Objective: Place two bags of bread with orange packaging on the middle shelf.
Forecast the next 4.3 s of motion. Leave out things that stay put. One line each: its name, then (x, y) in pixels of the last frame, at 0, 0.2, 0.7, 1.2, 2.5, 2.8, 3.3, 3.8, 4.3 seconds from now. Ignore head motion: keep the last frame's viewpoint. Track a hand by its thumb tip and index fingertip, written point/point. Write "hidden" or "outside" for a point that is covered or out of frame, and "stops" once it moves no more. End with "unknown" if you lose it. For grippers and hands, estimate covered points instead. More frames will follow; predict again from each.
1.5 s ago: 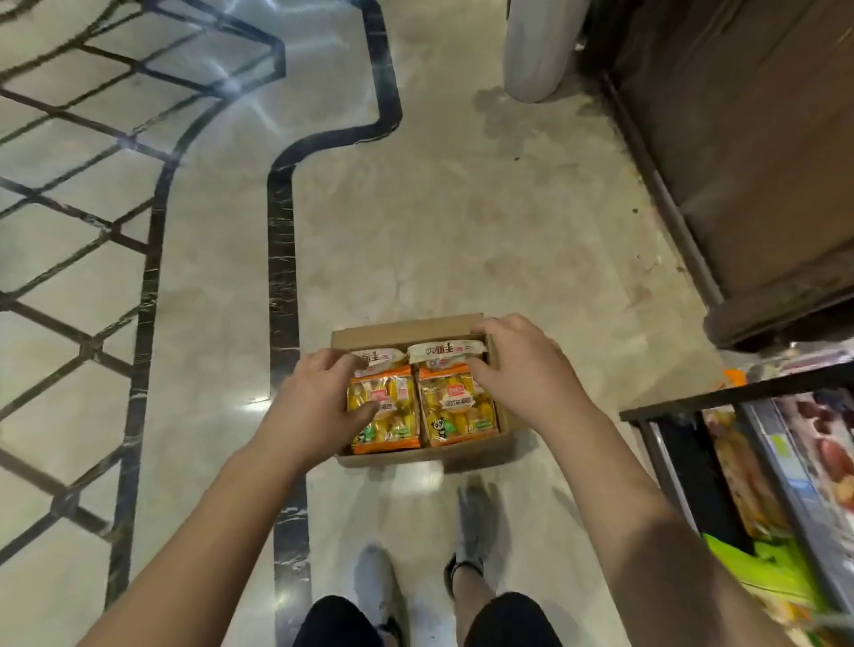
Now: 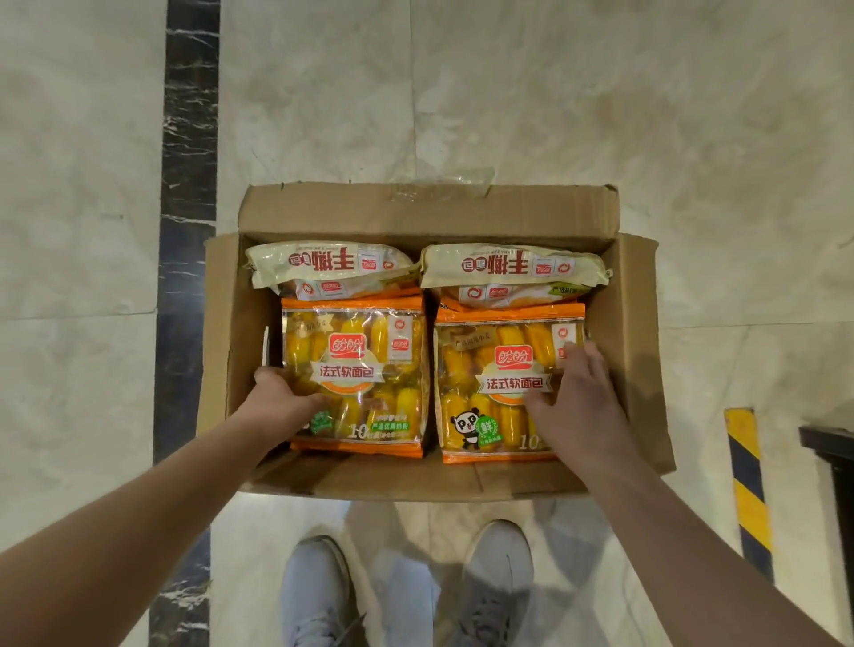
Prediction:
orange bread bag with panda logo: (354, 378) (363, 376) (354, 377) (324, 386) hidden hidden hidden hidden hidden
orange bread bag with panda logo: (508, 383) (509, 382) (501, 380) (484, 383) hidden hidden hidden hidden hidden
left hand: (331, 397)/(283, 376) (341, 399)/(291, 382) (347, 395)/(311, 365) (322, 398)/(309, 367) unknown
right hand: (524, 384)/(565, 336) (517, 381)/(580, 331) (510, 373)/(581, 344) (476, 374)/(539, 377) unknown

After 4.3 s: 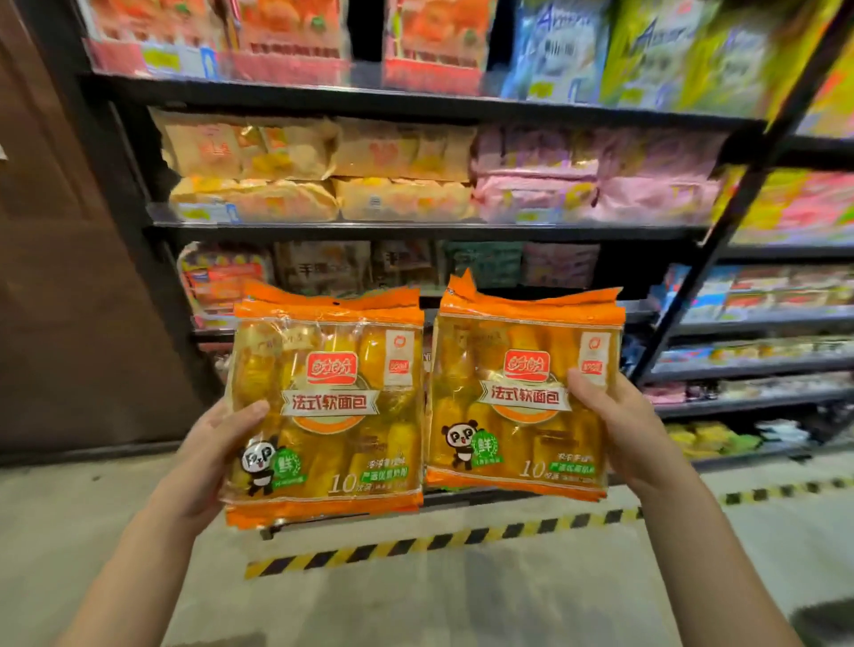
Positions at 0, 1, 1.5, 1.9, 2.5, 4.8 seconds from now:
orange bread bag with panda logo: (327, 407) (556, 345) (556, 334) (562, 358) (549, 384) hidden
orange bread bag with panda logo: (523, 395) (767, 282) (716, 267) (709, 292) (658, 353) hidden
left hand: (272, 416)/(285, 386) (544, 337)/(511, 339) (551, 323)/(520, 334) (556, 355)/(541, 354) (545, 384)/(539, 384) unknown
right hand: (566, 371)/(561, 359) (745, 326)/(724, 330) (702, 316)/(691, 319) (680, 338)/(671, 332) (642, 367)/(634, 358) unknown

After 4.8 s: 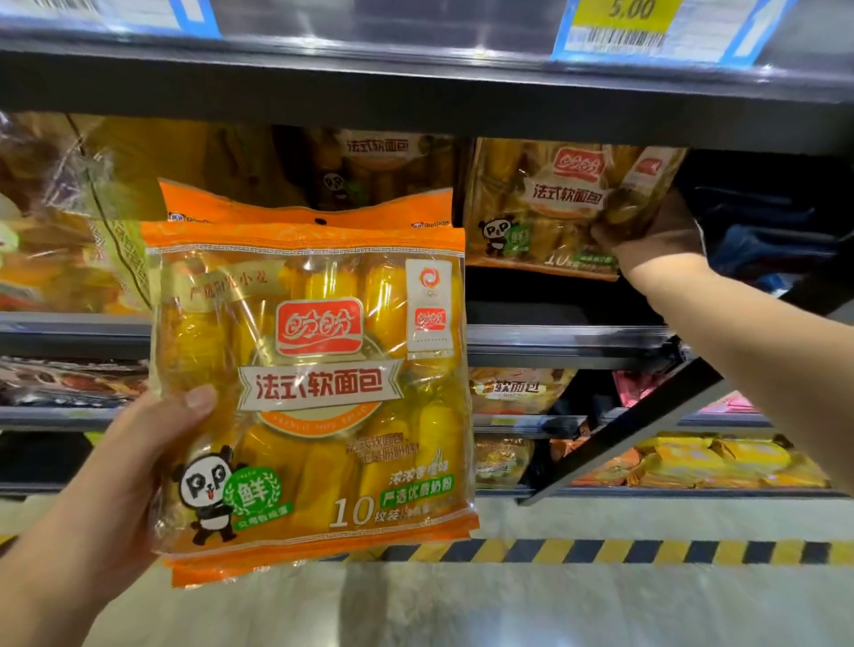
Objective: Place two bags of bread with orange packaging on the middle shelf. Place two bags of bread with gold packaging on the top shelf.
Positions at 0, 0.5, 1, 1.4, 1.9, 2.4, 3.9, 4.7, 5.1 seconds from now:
orange bread bag with panda logo: hidden hidden (376, 363) (429, 350) (409, 247) (378, 217) (364, 193) hidden hidden
orange bread bag with panda logo: hidden (563, 186) (631, 183) (631, 183) (631, 183) (631, 183) (631, 183) hidden hidden

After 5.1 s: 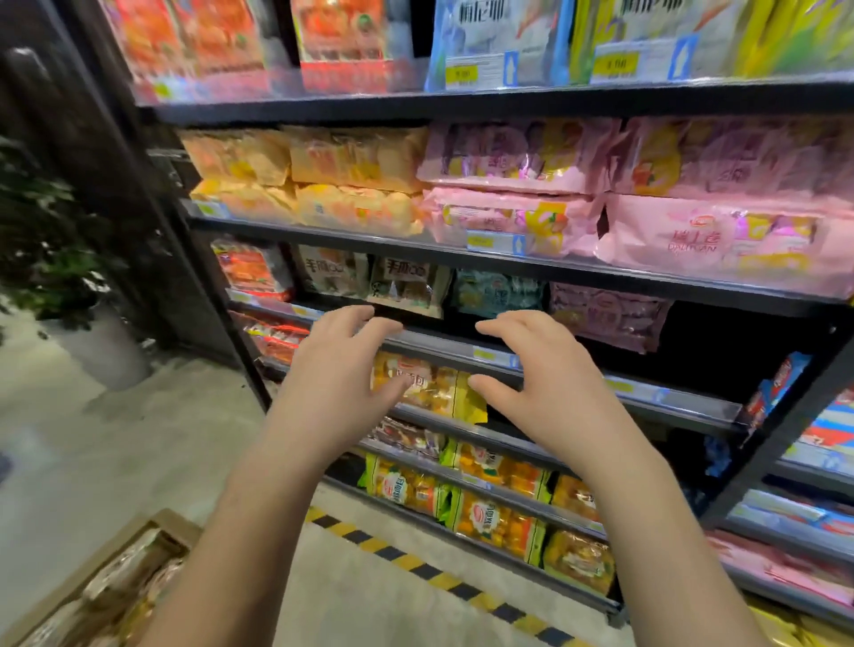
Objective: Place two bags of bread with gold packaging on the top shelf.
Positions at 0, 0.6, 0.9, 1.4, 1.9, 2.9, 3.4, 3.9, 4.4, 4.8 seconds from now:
left hand: (411, 374)/(401, 320) (191, 538)/(156, 475) outside outside outside (66, 620)/(51, 613) outside outside outside outside
right hand: (470, 373)/(475, 318) (283, 466)/(265, 413) (121, 526)/(107, 475) outside outside (127, 564)/(123, 558) (150, 594)/(146, 583) (159, 594)/(152, 583) (165, 598)/(172, 570) (163, 600)/(186, 565)

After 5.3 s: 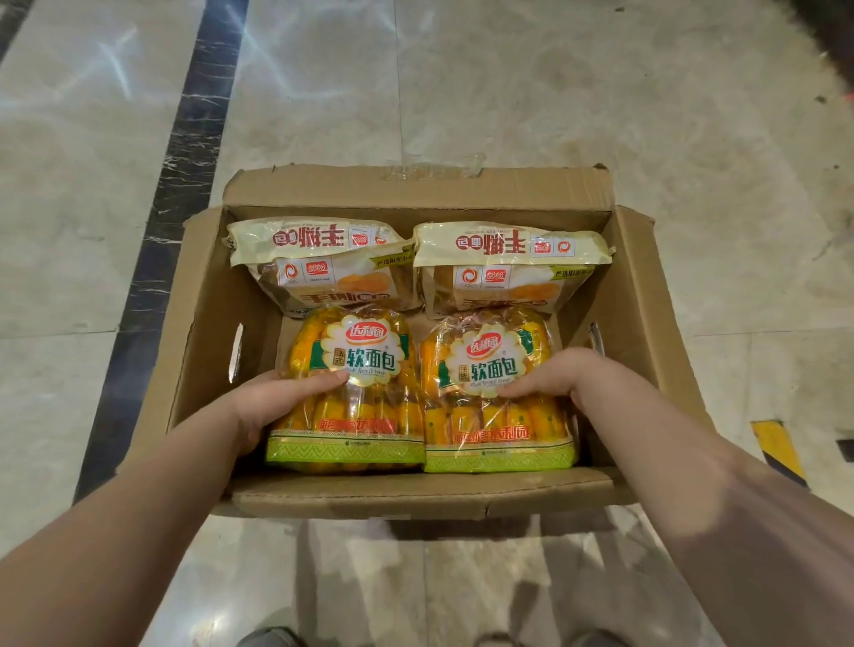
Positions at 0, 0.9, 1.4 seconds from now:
gold bread bag with tied top: (350, 388) (201, 72) hidden

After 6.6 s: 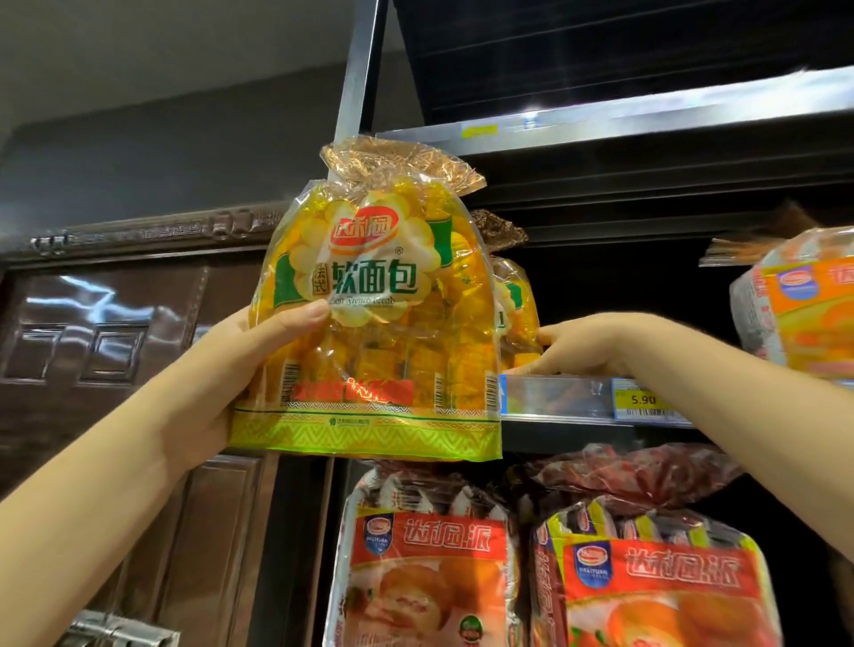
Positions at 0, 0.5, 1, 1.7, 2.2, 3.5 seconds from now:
gold bread bag with tied top: (371, 313) (471, 291) (593, 263) (689, 265) (679, 312) (664, 336)
right hand: (499, 388)/(506, 361) (527, 396)/(520, 379) (667, 304)/(647, 308) (731, 273)/(738, 237) (731, 305)/(751, 283) (565, 604)/(545, 510)

